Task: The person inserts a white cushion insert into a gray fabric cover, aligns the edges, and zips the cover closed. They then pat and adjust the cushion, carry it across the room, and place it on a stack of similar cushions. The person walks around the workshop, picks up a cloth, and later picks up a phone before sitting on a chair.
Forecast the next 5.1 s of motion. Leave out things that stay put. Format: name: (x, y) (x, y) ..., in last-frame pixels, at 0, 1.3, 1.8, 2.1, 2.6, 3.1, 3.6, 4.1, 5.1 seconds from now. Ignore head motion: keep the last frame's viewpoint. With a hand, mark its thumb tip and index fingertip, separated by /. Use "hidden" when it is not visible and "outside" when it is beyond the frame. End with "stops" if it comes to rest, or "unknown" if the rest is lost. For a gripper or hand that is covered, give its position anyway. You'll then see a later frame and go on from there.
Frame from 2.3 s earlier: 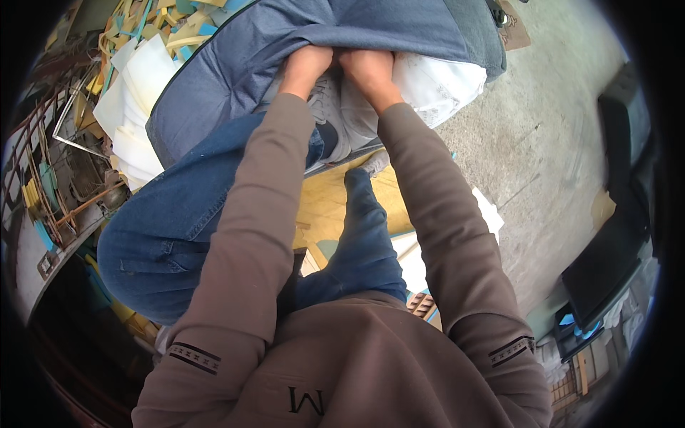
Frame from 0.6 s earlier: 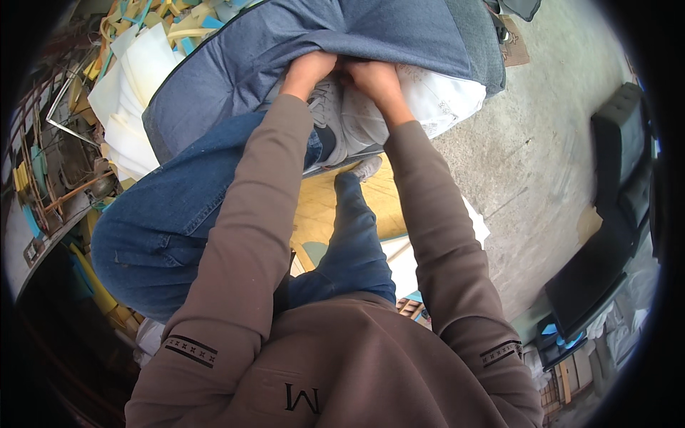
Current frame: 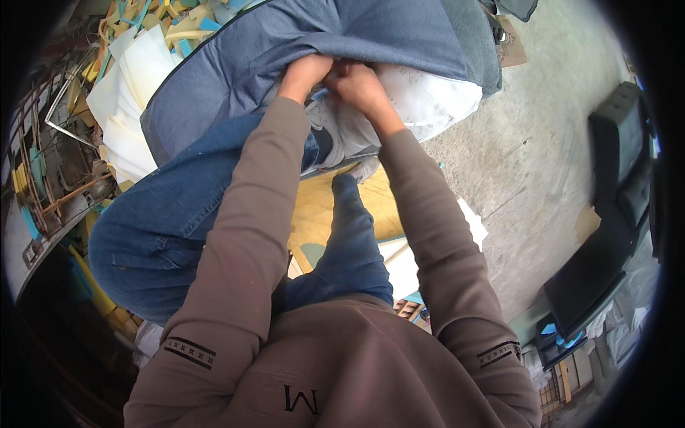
blue-gray fabric cushion cover: (316, 32) (311, 43) (305, 42) (306, 42) (305, 40) (309, 35) (308, 33) (310, 35) (304, 39)
left hand: (335, 46)/(335, 48) (350, 82)/(353, 76) (333, 71)/(333, 66) (327, 77)/(329, 73) (335, 73)/(337, 73) (335, 69)/(339, 75) (336, 63)/(337, 69) (336, 57)/(343, 59) (334, 54)/(341, 48)
right hand: (330, 77)/(327, 78) (348, 55)/(349, 49) (351, 49)/(347, 47) (344, 50)/(346, 45) (347, 48)/(345, 43) (350, 44)/(343, 40) (348, 54)/(341, 43) (331, 85)/(339, 82) (348, 48)/(346, 51)

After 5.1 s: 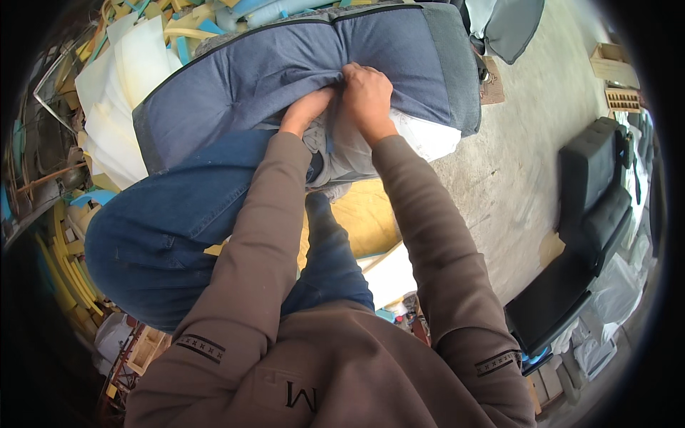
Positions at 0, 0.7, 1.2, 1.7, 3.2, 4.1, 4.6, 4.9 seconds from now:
blue-gray fabric cushion cover: (308, 62) (307, 69) (307, 75) (311, 66) (305, 81) (310, 77) stops
left hand: (333, 81)/(338, 75) (340, 97)/(338, 90) (334, 108)/(331, 108) (331, 97)/(332, 86) (330, 102)/(320, 95) (331, 102)/(323, 96) (332, 105)/(325, 95) (329, 109)/(322, 97)
right hand: (349, 79)/(347, 81) (354, 85)/(346, 78) (351, 85)/(344, 81) (340, 86)/(341, 81) (344, 91)/(342, 86) stops

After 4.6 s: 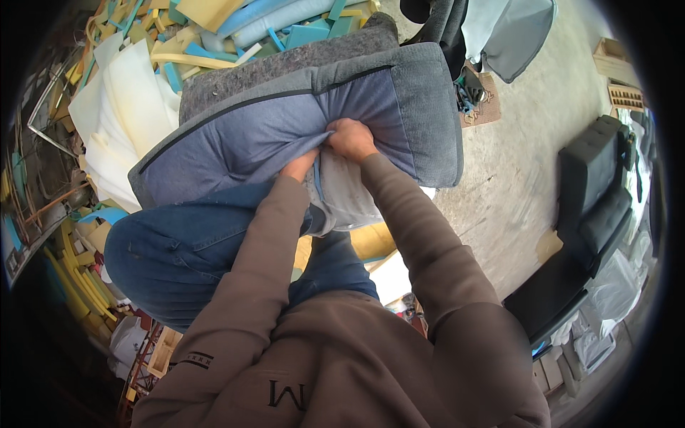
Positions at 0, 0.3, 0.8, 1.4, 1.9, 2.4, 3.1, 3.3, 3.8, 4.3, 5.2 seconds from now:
blue-gray fabric cushion cover: (300, 122) (299, 121) (299, 122) (298, 117) (301, 113) (301, 113) (301, 114) (301, 117) (289, 118) (284, 116) (286, 138)
white cushion insert: (342, 193) (342, 193) (342, 193) (342, 193) (342, 193) (342, 193) (342, 193) (342, 193) (342, 193) (342, 193) (306, 203)
left hand: (321, 145)/(315, 132) (319, 148)/(311, 133) (320, 146)/(312, 136) (319, 138)/(313, 131) (320, 138)/(315, 135) (322, 134)/(318, 135) (322, 134)/(318, 138) (321, 133)/(318, 144) (309, 178)/(278, 167) (297, 267)/(280, 241) (282, 212)/(283, 217)
right hand: (333, 139)/(327, 132) (331, 140)/(329, 132) (325, 139)/(330, 130) (320, 181)/(324, 171) (323, 162)/(326, 155) (320, 171)/(322, 168) (325, 231)/(332, 237) (324, 221)/(330, 227) (326, 156)/(320, 158) (335, 125)/(331, 126) (331, 170)/(335, 166)

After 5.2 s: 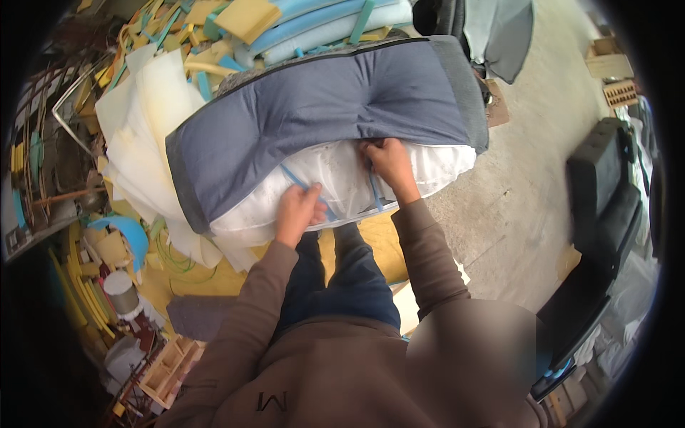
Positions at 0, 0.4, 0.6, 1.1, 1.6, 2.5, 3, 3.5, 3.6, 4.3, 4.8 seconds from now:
blue-gray fabric cushion cover: (324, 116) (325, 111) (325, 111) (330, 113) (350, 106) (368, 94) (373, 100) (384, 94) (386, 95) (370, 103) (373, 108)
white cushion insert: (340, 182) (324, 197) (314, 196) (325, 164) (392, 171) (443, 145) (498, 149) (507, 152) (496, 151) (449, 159) (457, 172)
left hand: (316, 189)/(315, 198) (318, 152)/(320, 146) (298, 168)/(294, 146) (297, 157)/(300, 152) (331, 141)/(337, 141) (400, 139)/(385, 127) (396, 148)/(384, 139) (406, 110)/(410, 105) (415, 114)/(413, 108) (428, 139)/(414, 130) (434, 156)/(418, 148)
right hand: (366, 147)/(369, 148) (325, 155)/(324, 151) (321, 159)/(322, 159) (325, 126)/(318, 121) (416, 174)/(432, 179) (392, 110)/(398, 108) (404, 134)/(415, 124) (424, 123)/(445, 115) (417, 119)/(442, 115) (434, 123)/(431, 113) (394, 138)/(408, 133)

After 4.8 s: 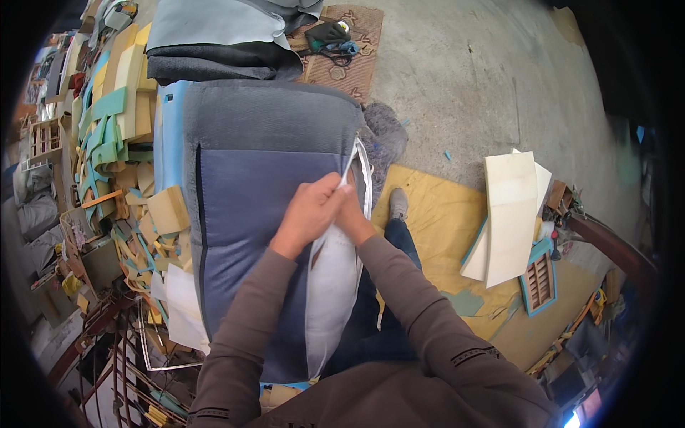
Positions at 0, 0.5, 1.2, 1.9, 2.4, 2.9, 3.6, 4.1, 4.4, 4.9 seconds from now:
blue-gray fabric cushion cover: (270, 214) (287, 202) (280, 202) (281, 207) (260, 227) (249, 237) (241, 239) stops
white cushion insert: (334, 262) (357, 256) (358, 257) (360, 251) (333, 278) (309, 284) (317, 282) (324, 273) (321, 276) (320, 277)
left hand: (348, 187)/(330, 197) (379, 171)/(367, 179) (368, 177)/(359, 182) (370, 177)/(358, 182) (326, 217)/(329, 207) (283, 261)/(274, 267) (313, 241)/(305, 243) (323, 231)/(313, 233) (318, 236)/(306, 239) (312, 243)/(301, 248)
right hand: (321, 189)/(325, 168) (372, 177)/(363, 161) (382, 157)/(371, 153) (385, 152)/(384, 152) (352, 186)/(353, 187) (322, 225)/(328, 206) (308, 186)/(292, 186) (341, 177)/(342, 167) (320, 169)/(323, 169) (324, 184)/(329, 186)

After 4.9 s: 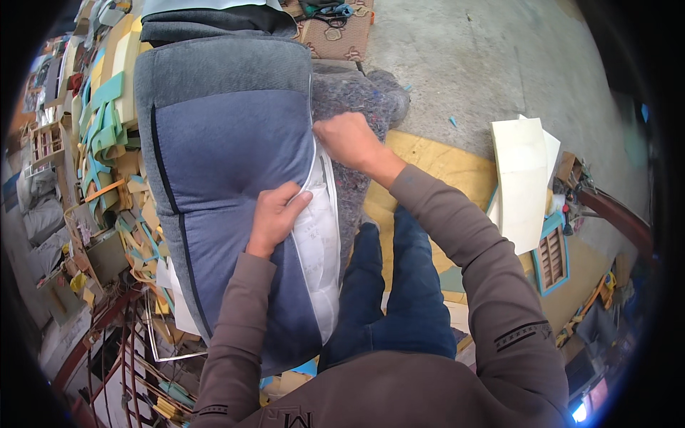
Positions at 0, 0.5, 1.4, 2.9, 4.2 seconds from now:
blue-gray fabric cushion cover: (233, 195) (234, 194) (236, 193) (250, 206) (250, 213)
white cushion insert: (320, 235) (321, 236) (327, 236) (334, 261) (334, 269)
left hand: (309, 196)/(298, 203) (315, 195)/(302, 203) (326, 188)/(313, 194) (334, 220)/(319, 228) (331, 221)/(317, 227)
right hand: (322, 134)/(328, 136) (323, 141)/(318, 137) (325, 128)/(329, 129) (307, 226)/(303, 206) (337, 201)/(339, 200)

